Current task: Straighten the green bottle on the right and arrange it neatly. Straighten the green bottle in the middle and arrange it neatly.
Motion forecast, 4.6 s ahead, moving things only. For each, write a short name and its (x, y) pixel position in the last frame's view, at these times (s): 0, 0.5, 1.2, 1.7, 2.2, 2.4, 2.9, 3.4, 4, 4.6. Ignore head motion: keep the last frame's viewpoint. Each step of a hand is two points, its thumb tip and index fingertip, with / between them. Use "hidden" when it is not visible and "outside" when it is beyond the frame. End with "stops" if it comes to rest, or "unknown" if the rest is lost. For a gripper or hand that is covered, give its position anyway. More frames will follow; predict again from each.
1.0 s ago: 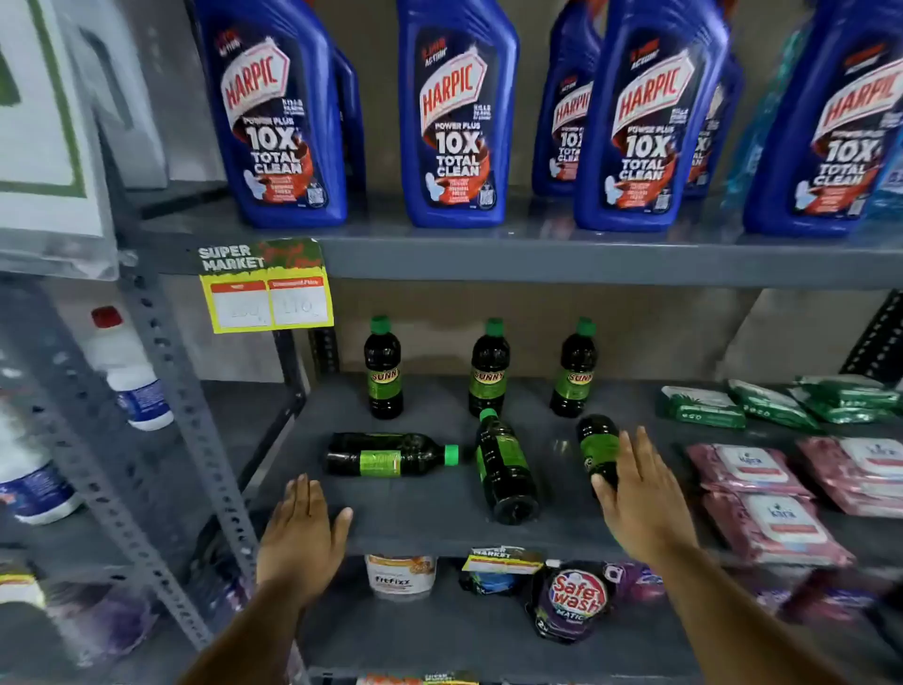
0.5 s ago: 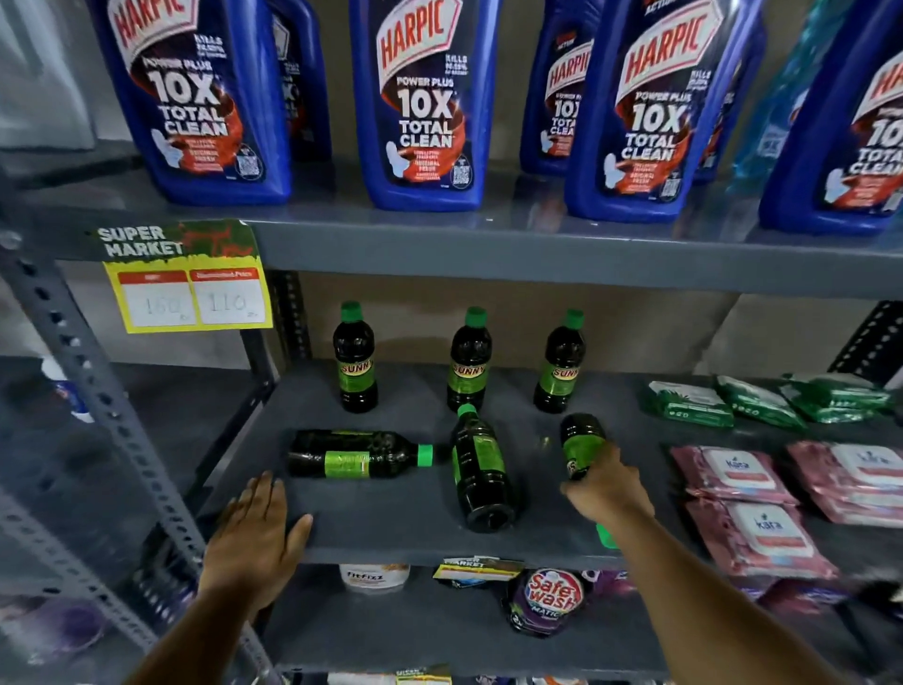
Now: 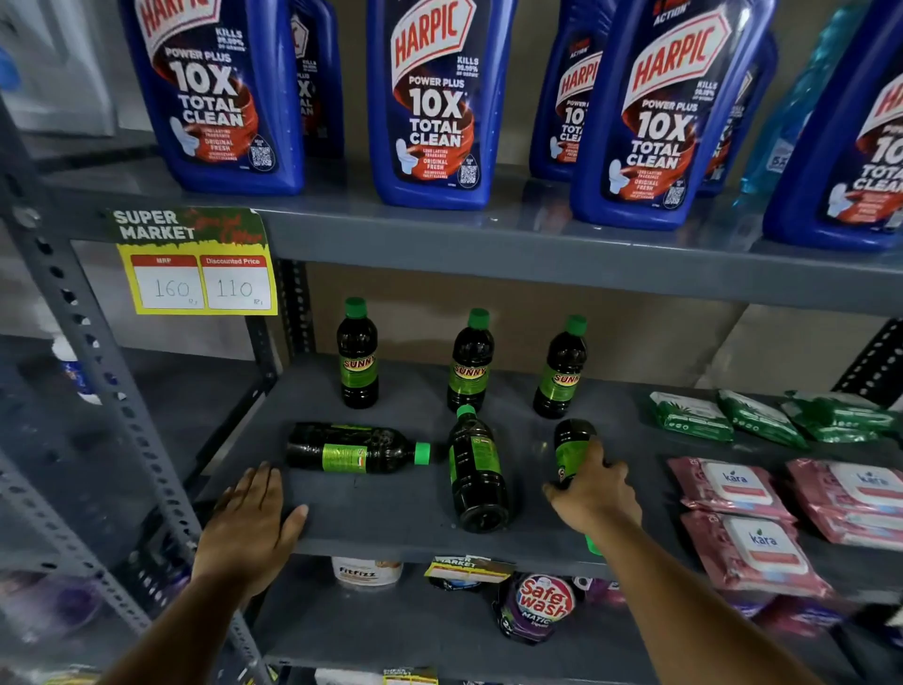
dark bottle with green cap and label: (576, 460) (575, 456) (592, 439) (591, 434) (573, 436) stops
dark bottle with green cap and label: (477, 468) (477, 468) (477, 468) (477, 468) (477, 468) (477, 468) (474, 463) (480, 442) (482, 436) (482, 435)
right hand: (542, 487)/(596, 440) (589, 506)/(597, 440) (582, 391)/(646, 361) (556, 467)/(592, 440) (543, 470)/(575, 438) (541, 469)/(574, 435) (444, 475)/(471, 465) (440, 468)/(492, 433) (458, 483)/(481, 440) (448, 480)/(507, 438)

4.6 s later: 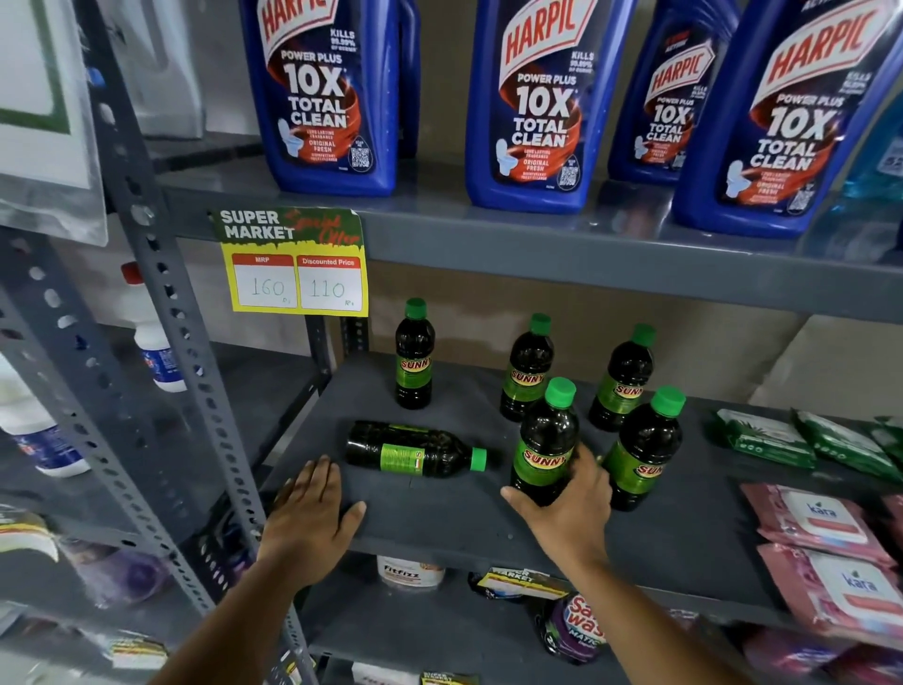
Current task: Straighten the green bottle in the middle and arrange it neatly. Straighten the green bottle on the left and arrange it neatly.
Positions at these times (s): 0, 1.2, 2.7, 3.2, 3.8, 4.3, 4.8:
dark bottle with green cap and label: (545, 446) (531, 446) (531, 446) (531, 446) (541, 444) (534, 480) (533, 480)
dark bottle with green cap and label: (411, 451) (421, 438) (409, 446) (400, 472) (391, 471) stops
right hand: (507, 489)/(567, 450) (428, 407)/(425, 382) (394, 502)/(410, 460) (385, 531)/(409, 463) (502, 490)/(542, 452) (490, 531)/(528, 488) (609, 495)/(646, 469)

